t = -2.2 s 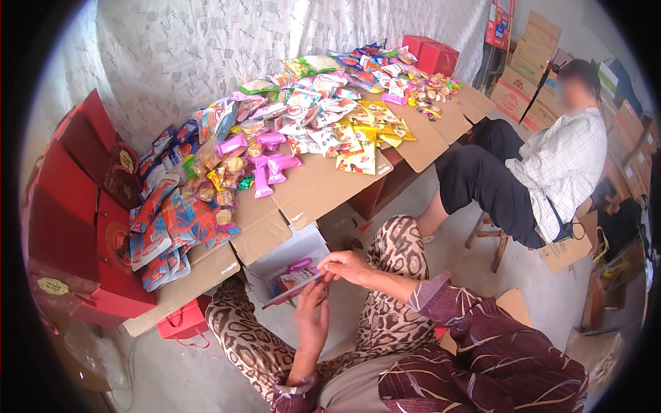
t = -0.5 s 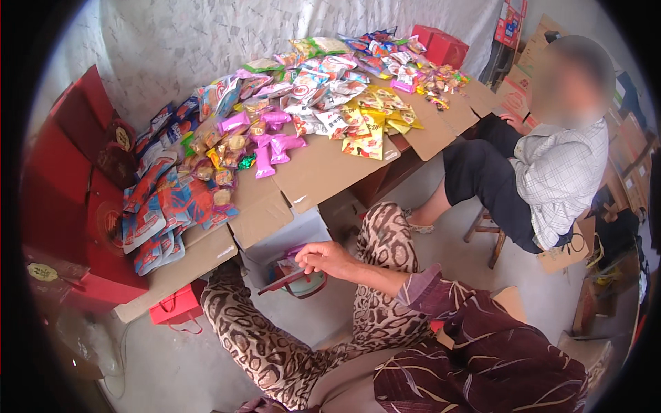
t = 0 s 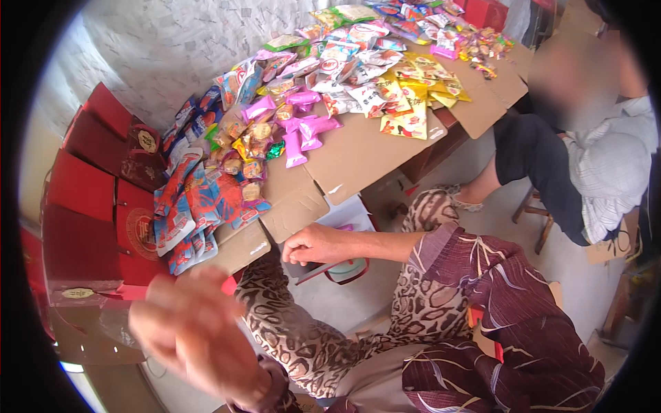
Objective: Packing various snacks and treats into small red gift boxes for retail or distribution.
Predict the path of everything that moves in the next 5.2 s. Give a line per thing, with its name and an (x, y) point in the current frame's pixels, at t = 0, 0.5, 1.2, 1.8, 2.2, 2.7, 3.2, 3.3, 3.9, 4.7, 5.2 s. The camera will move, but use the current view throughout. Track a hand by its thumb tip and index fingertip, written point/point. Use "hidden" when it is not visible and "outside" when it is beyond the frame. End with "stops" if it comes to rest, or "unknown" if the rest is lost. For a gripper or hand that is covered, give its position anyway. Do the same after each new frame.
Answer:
red gift box with ribbon handles: (330, 243) (331, 242) (334, 263) (341, 259) (338, 265) (334, 234) (329, 236) (329, 233) (330, 230) (325, 237) (330, 235)
bunch of green and pink snack packets: (282, 45) (282, 45) (282, 45) (283, 35) (264, 29) (285, 256) (328, 237) stops
left hand: (166, 320)/(180, 316) (211, 93)/(223, 104) (257, 66)/(269, 44) (265, 46)/(268, 35) (233, 48)/(232, 38) (252, 282)/(257, 257) (303, 255)/(309, 234) (307, 250)/(313, 230) (306, 250)/(304, 230) (273, 259)/(261, 250) (286, 246)/(269, 237)
right hand: (296, 258)/(292, 261) (315, 272)/(318, 271) (334, 283)/(333, 277) (350, 279)/(343, 267) (339, 270)/(340, 262) (373, 229)/(370, 226) (370, 230)/(369, 228) (368, 230)/(368, 227) (365, 231)/(364, 227) (366, 199)/(365, 185) (360, 198)/(365, 181)

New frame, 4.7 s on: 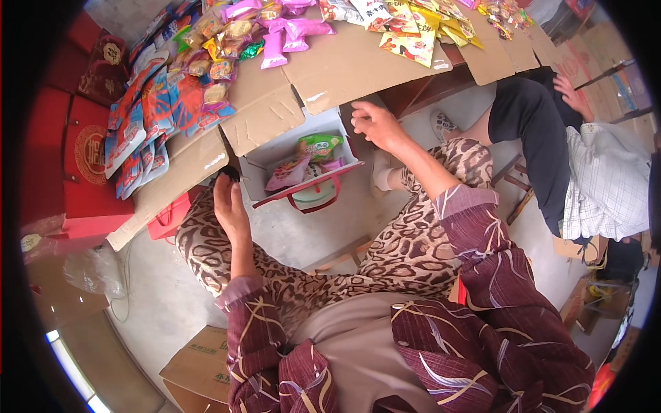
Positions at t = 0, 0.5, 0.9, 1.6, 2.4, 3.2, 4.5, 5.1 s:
left hand: (236, 185)/(222, 174) (253, 169)/(234, 158) (254, 162)/(245, 154) (250, 156)/(246, 154) (263, 171)/(252, 158) (264, 174)/(251, 168) (259, 177)/(253, 170) (241, 164)/(253, 170)
right hand: (356, 122)/(355, 108) (347, 121)/(354, 106) (345, 117)/(352, 97) (344, 122)/(346, 114) (351, 136)/(351, 124) (350, 138)/(353, 133) (371, 157)/(365, 149) (351, 148)/(355, 150)

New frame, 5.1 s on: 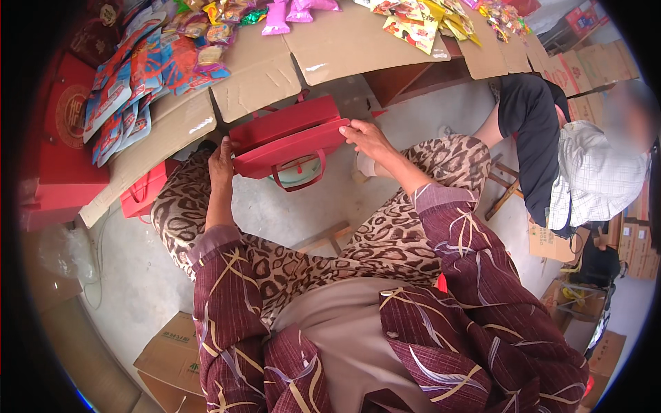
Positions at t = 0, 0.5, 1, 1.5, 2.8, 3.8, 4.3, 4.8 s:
left hand: (225, 137)/(236, 144) (284, 164)/(279, 132) (277, 156)/(283, 133) (283, 161)/(284, 131) (254, 144)/(230, 138) (252, 144)/(240, 139) stops
right hand: (342, 129)/(345, 132) (342, 120)/(342, 131) (337, 129)/(337, 116) (337, 124)/(335, 118) (339, 113)/(341, 108) stops

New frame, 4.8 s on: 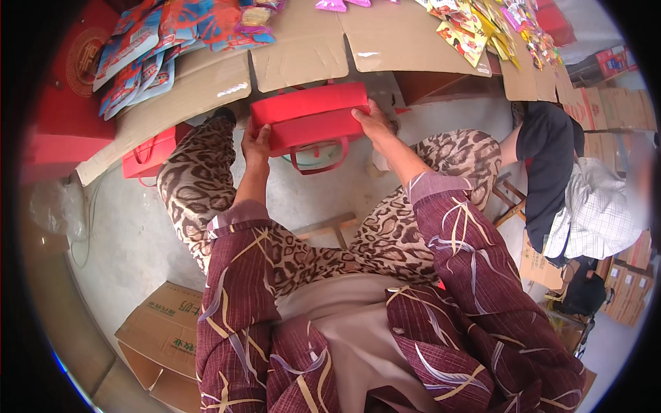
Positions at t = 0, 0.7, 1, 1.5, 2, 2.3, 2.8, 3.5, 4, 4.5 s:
red gift box with ribbon handles: (311, 118) (310, 119) (316, 121) (326, 118) (333, 119) (338, 118) (337, 121) (332, 120) (322, 120) (329, 127)
left hand: (268, 125)/(254, 115) (261, 124)/(254, 117) (267, 128)/(262, 118) (274, 123)/(262, 114) (278, 128)/(271, 117) (281, 128)/(275, 113) (281, 132)/(277, 115) (259, 114)/(262, 115) (253, 140)/(261, 146) (320, 149)/(324, 155)
right hand: (352, 110)/(358, 99) (330, 108)/(329, 86) (314, 114)/(304, 92) (313, 115)/(300, 92) (303, 126)/(299, 126) (306, 123)/(300, 124) (302, 124)/(297, 124) (412, 102)/(406, 104) (387, 99)/(389, 98) (381, 97)/(383, 95)

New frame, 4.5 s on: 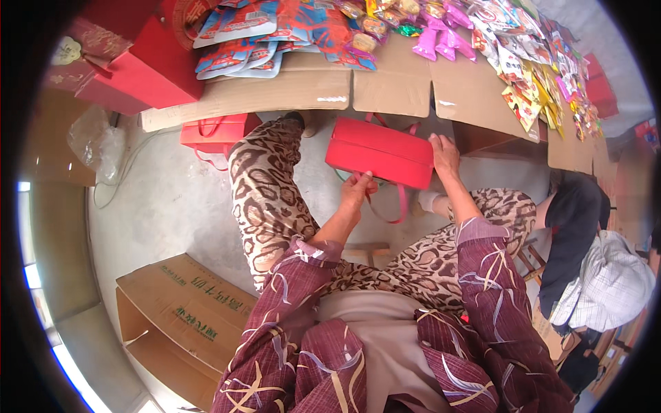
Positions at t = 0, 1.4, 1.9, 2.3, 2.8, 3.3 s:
red gift box with ribbon handles: (380, 153) (378, 156) (370, 193) (365, 190) (369, 188) (387, 196)
left hand: (368, 171)/(369, 177) (382, 172)/(385, 175) (392, 169)/(410, 171) (403, 164)/(413, 156) (408, 187)/(402, 168) (157, 272)/(137, 266)
right hand: (430, 136)/(432, 135) (409, 151)/(406, 152) (401, 183)/(401, 174) (425, 169)/(421, 159) (400, 189)/(404, 183) (404, 180)/(405, 183)

